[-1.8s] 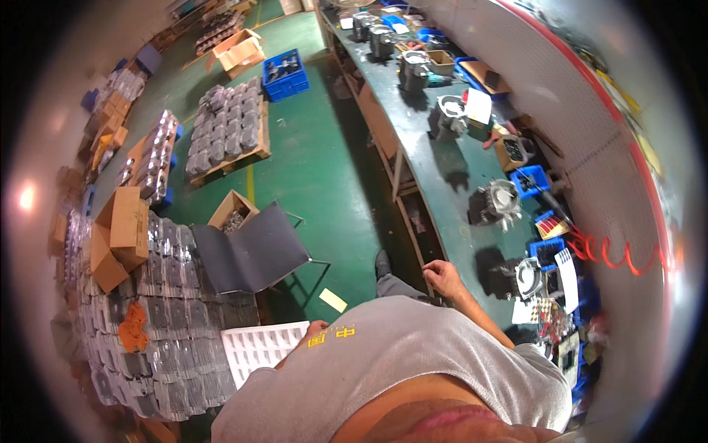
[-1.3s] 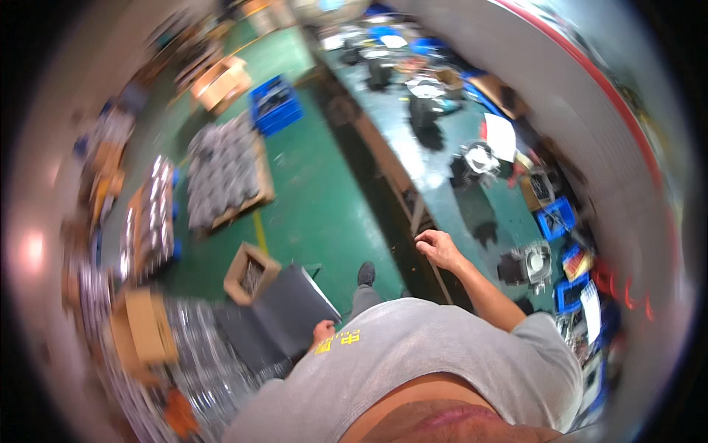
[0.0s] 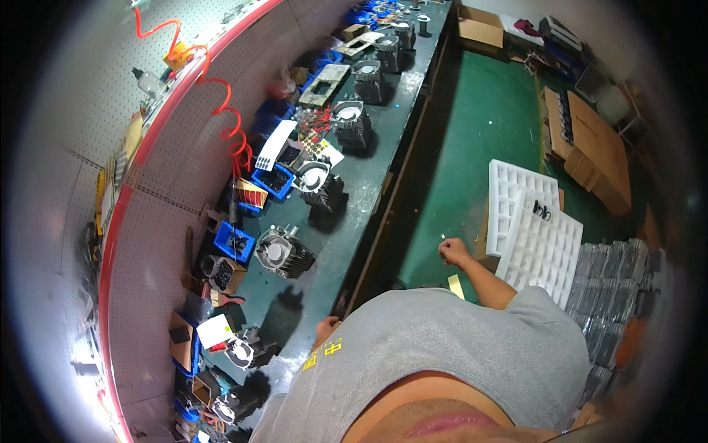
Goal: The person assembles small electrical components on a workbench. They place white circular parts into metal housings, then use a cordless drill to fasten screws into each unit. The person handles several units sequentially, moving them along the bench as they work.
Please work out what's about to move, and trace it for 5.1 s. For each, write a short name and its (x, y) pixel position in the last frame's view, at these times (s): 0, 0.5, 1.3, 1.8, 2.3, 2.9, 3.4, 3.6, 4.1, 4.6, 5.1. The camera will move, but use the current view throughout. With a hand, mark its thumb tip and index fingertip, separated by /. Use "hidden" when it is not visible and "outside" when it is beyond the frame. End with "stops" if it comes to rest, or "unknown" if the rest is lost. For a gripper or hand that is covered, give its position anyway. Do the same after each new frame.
left hand: (343, 320)/(340, 318) (333, 346)/(332, 345) (339, 359)/(338, 359) (342, 363)/(341, 362) (372, 385)/(370, 385) (385, 409)/(384, 409) (401, 435)/(403, 434) (409, 433)/(412, 432) outside outside outside
right hand: (445, 251)/(445, 255) (442, 286)/(444, 290) (438, 295)/(439, 298) (435, 279)/(437, 281) (394, 247)/(395, 250) (354, 315)/(357, 317) (266, 367)/(266, 365) (236, 367)/(237, 365) (227, 369)/(231, 356) (224, 371)/(230, 361) (203, 373)/(209, 368)

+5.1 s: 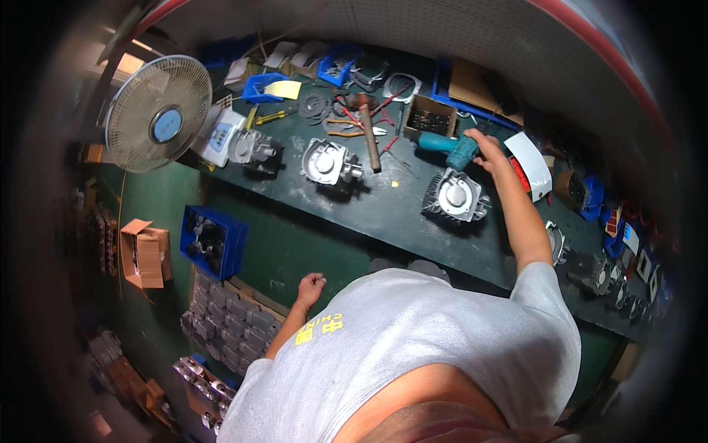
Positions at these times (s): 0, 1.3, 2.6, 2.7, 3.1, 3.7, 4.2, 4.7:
teal cordless drill: (454, 150) (281, 213) (203, 230) (203, 226) (201, 221) (192, 211) (195, 191) (193, 190)
small black screw: hidden hidden hidden hidden hidden (295, 93) (245, 143) (248, 140)
left hand: (324, 281)/(322, 280) (271, 206)/(264, 195) (208, 221)/(203, 216) (206, 216)/(203, 211) (205, 213)/(202, 208) (192, 206)/(192, 201) (190, 195)/(194, 184) (188, 194)/(193, 184)
right hand: (466, 131)/(469, 138) (269, 181)/(277, 189) (312, 109)/(312, 106) (312, 107)/(312, 105) (313, 104)/(314, 101) (292, 96)/(297, 96) (246, 144)/(248, 140) (251, 141)/(251, 136)

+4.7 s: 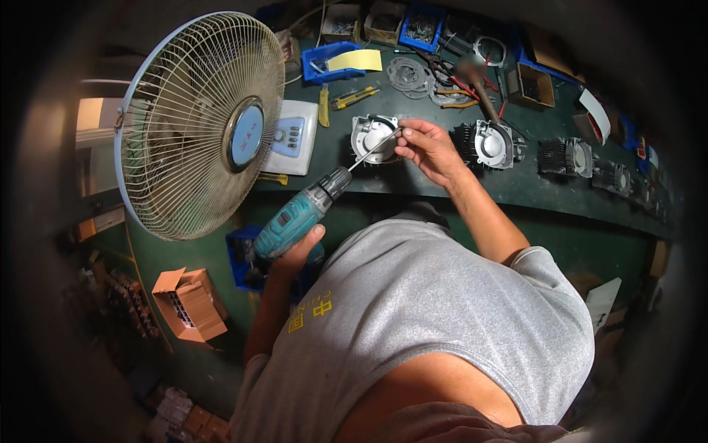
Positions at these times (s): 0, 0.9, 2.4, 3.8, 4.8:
teal cordless drill: (297, 219) (304, 196) (329, 95) (320, 101) (275, 178)
small black screw: (398, 131) (379, 127) hidden hidden (386, 126)
left hand: (318, 229)/(315, 212) (327, 205)/(321, 190) (345, 128)/(345, 105) (337, 134)/(338, 113) (304, 196)/(300, 185)
right hand: (408, 131)/(399, 124) (394, 134)/(398, 111) (394, 136)/(390, 116) (395, 136)/(391, 116) (397, 125)/(385, 117)

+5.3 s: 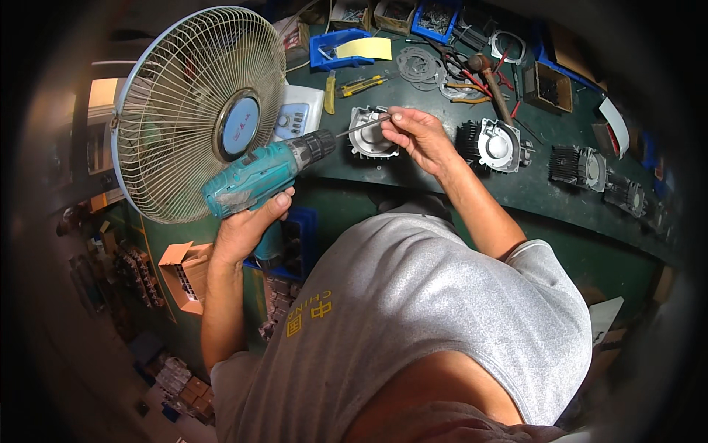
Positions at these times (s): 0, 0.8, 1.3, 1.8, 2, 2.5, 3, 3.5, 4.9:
teal cordless drill: (260, 178) (262, 191) (262, 194) (282, 179) (287, 177) (323, 170) (329, 176) (328, 176) (344, 168)
small black screw: (387, 117) (389, 128) (367, 128) hidden hidden hidden hidden hidden hidden
left hand: (287, 196)/(286, 184) (288, 209)/(285, 190) (286, 209)/(283, 195) (298, 200)/(295, 178) (303, 198)/(302, 176) (321, 191)/(316, 175) (325, 193)/(320, 178) (325, 196)/(323, 178) (366, 188)/(358, 165)
right hand: (398, 117)/(390, 112) (398, 124)/(390, 121) (385, 136)/(375, 108) (386, 160)/(365, 124) (386, 159)/(366, 125) (386, 160)/(365, 126) (386, 161)/(366, 128) (386, 162)/(367, 130) (545, 83)/(547, 80)

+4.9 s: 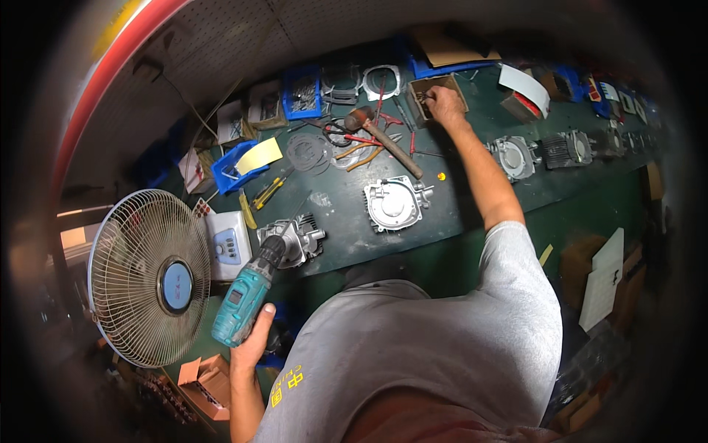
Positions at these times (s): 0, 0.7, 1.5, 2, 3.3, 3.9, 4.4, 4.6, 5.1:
teal cordless drill: (246, 299) (266, 297) (329, 300) (496, 282) (641, 192) (647, 171) (634, 146) (635, 147) (635, 159)
small black screw: hidden hidden (462, 247) (569, 278) (643, 246) (666, 190) (623, 129) (639, 120) (626, 111)
left hand: (269, 308)/(257, 291) (289, 304)/(278, 292) (351, 319)/(348, 302) (497, 308)/(499, 293) (642, 207)/(639, 205) (651, 184)/(646, 180) (640, 157)/(632, 155) (641, 156)/(631, 155) (640, 165)/(631, 162)
right hand: (428, 98)/(430, 93) (434, 94)/(434, 93) (465, 249)/(468, 244) (572, 284)/(573, 277) (644, 251)/(644, 247) (664, 192)/(662, 181) (621, 125)/(619, 125) (599, 106)/(595, 111) (593, 100)/(590, 107)

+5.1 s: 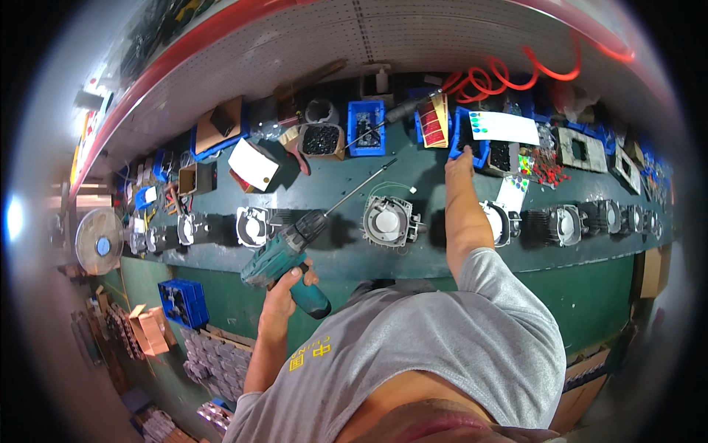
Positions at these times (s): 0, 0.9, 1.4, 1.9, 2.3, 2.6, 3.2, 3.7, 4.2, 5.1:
teal cordless drill: (279, 258) (239, 310) (209, 360) (194, 365) (178, 356) (163, 346) (137, 305) (127, 277) (119, 266) (117, 267)
small blue bin of black screws: (470, 137) (462, 117) (246, 229) (202, 283) (199, 260) (202, 248) (186, 254) stops
small black screw: (391, 163) (299, 233) (191, 291) (167, 293) (157, 288) (151, 284) (137, 254) (135, 240) (129, 240) (132, 234)
left hand: (296, 270)/(306, 260) (257, 322)/(262, 309) (219, 364)/(219, 350) (198, 363)/(201, 353) (180, 353)/(185, 346) (165, 344)/(170, 337) (140, 307)/(145, 301) (129, 279)/(135, 275) (120, 271)/(126, 267) (118, 271)/(124, 267)
right hand: (468, 144)/(465, 156) (459, 125)/(455, 127) (284, 223)/(286, 224) (225, 277)/(227, 274) (217, 257)/(220, 255) (225, 243)/(228, 241) (214, 248)/(217, 245) (209, 246)/(211, 245) (138, 238)/(140, 234) (132, 235)/(133, 232)

